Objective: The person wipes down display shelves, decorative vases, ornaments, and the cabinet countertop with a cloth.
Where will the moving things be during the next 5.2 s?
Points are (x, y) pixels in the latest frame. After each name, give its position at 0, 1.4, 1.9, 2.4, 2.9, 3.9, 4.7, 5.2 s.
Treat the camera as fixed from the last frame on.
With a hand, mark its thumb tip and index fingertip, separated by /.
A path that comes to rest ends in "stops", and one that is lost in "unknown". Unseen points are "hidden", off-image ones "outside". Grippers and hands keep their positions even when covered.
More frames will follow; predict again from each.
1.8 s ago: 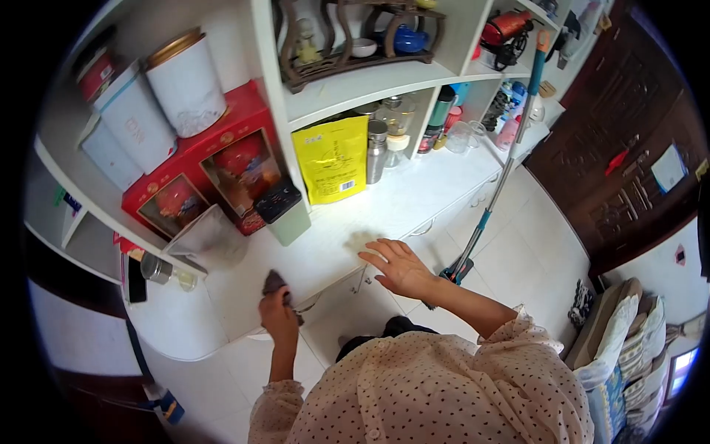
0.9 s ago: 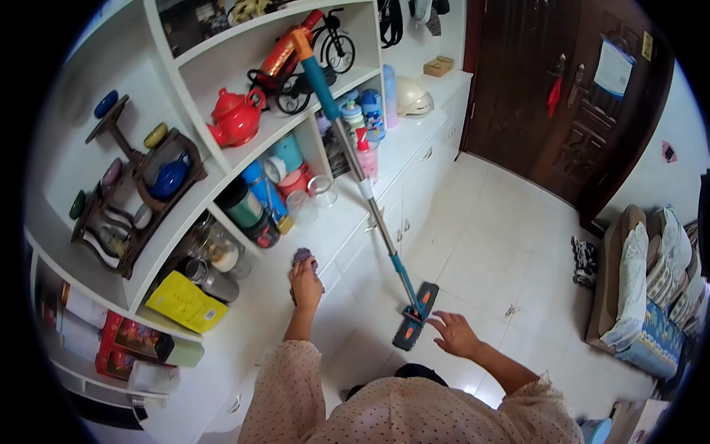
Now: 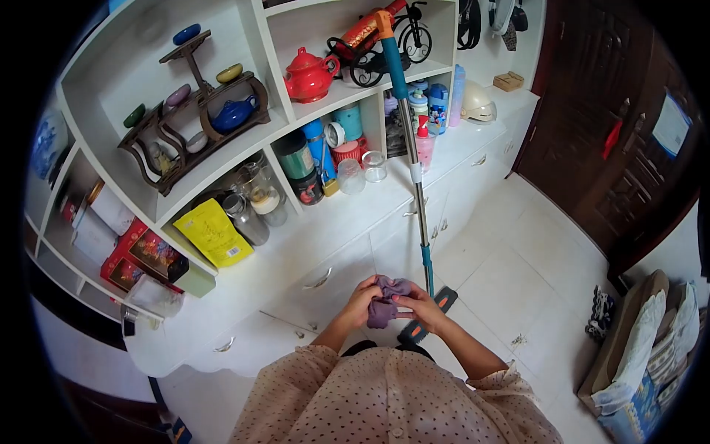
purple cleaning cloth: (385, 301) (387, 188) (395, 161) (393, 163) (394, 167) (386, 160) hidden hidden
left hand: (380, 294)/(389, 282) (271, 281)/(267, 270) stops
right hand: (394, 297)/(394, 282) (380, 195)/(383, 188) (391, 165)/(390, 158) (386, 172)/(385, 162) (388, 171)/(390, 163) (384, 162)/(386, 157) (364, 146)/(369, 149) (363, 149)/(371, 156)

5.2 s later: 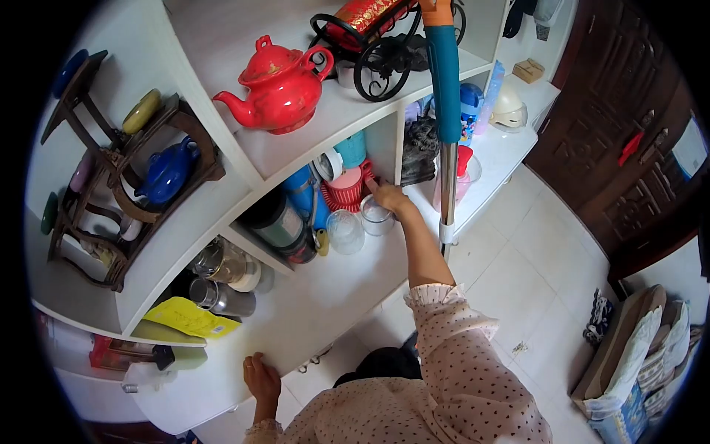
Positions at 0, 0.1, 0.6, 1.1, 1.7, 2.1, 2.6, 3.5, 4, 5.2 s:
purple cleaning cloth: hidden hidden (401, 233) (382, 187) (384, 190) (385, 190) (405, 243) (399, 236) (405, 213) (186, 409)
left hand: (265, 367)/(260, 354) (265, 367)/(260, 355) (264, 366)/(261, 355) (264, 365)/(259, 355) (263, 365)/(258, 354) (263, 366)/(258, 355) (264, 366)/(259, 355) (263, 366)/(258, 354) (265, 366)/(258, 356) outside
right hand: (368, 177)/(377, 181) (373, 179)/(383, 185) (395, 252)/(408, 230) (384, 182)/(401, 172) (383, 187)/(402, 188) (387, 189)/(403, 187) (415, 236)/(424, 221) (388, 255)/(400, 234) (398, 222)/(403, 210) (190, 414)/(182, 407)

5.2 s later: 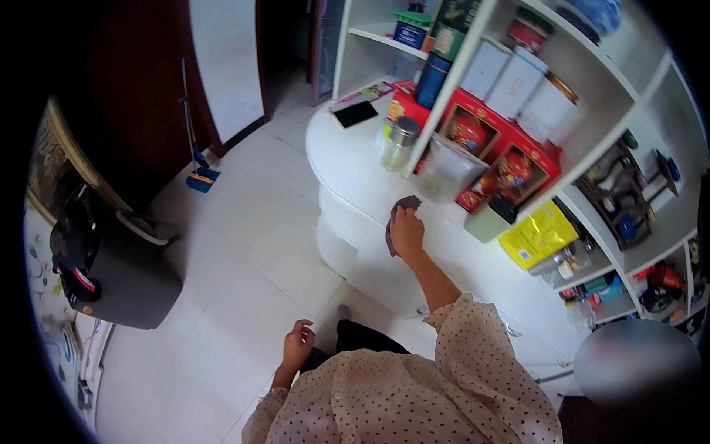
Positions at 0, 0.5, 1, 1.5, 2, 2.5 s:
purple cleaning cloth: (401, 216) (331, 152) (256, 139) (209, 146) (237, 117) (271, 82)
left hand: (311, 333)/(309, 323) (283, 249)/(283, 239) (261, 174)/(262, 173) (204, 135)/(214, 139) (236, 110)/(239, 112) (272, 76)/(274, 79)
right hand: (392, 222)/(399, 210) (327, 153)/(327, 149) (258, 132)/(262, 132) (211, 149)/(210, 147) (265, 112)/(264, 115) (300, 96)/(299, 99)

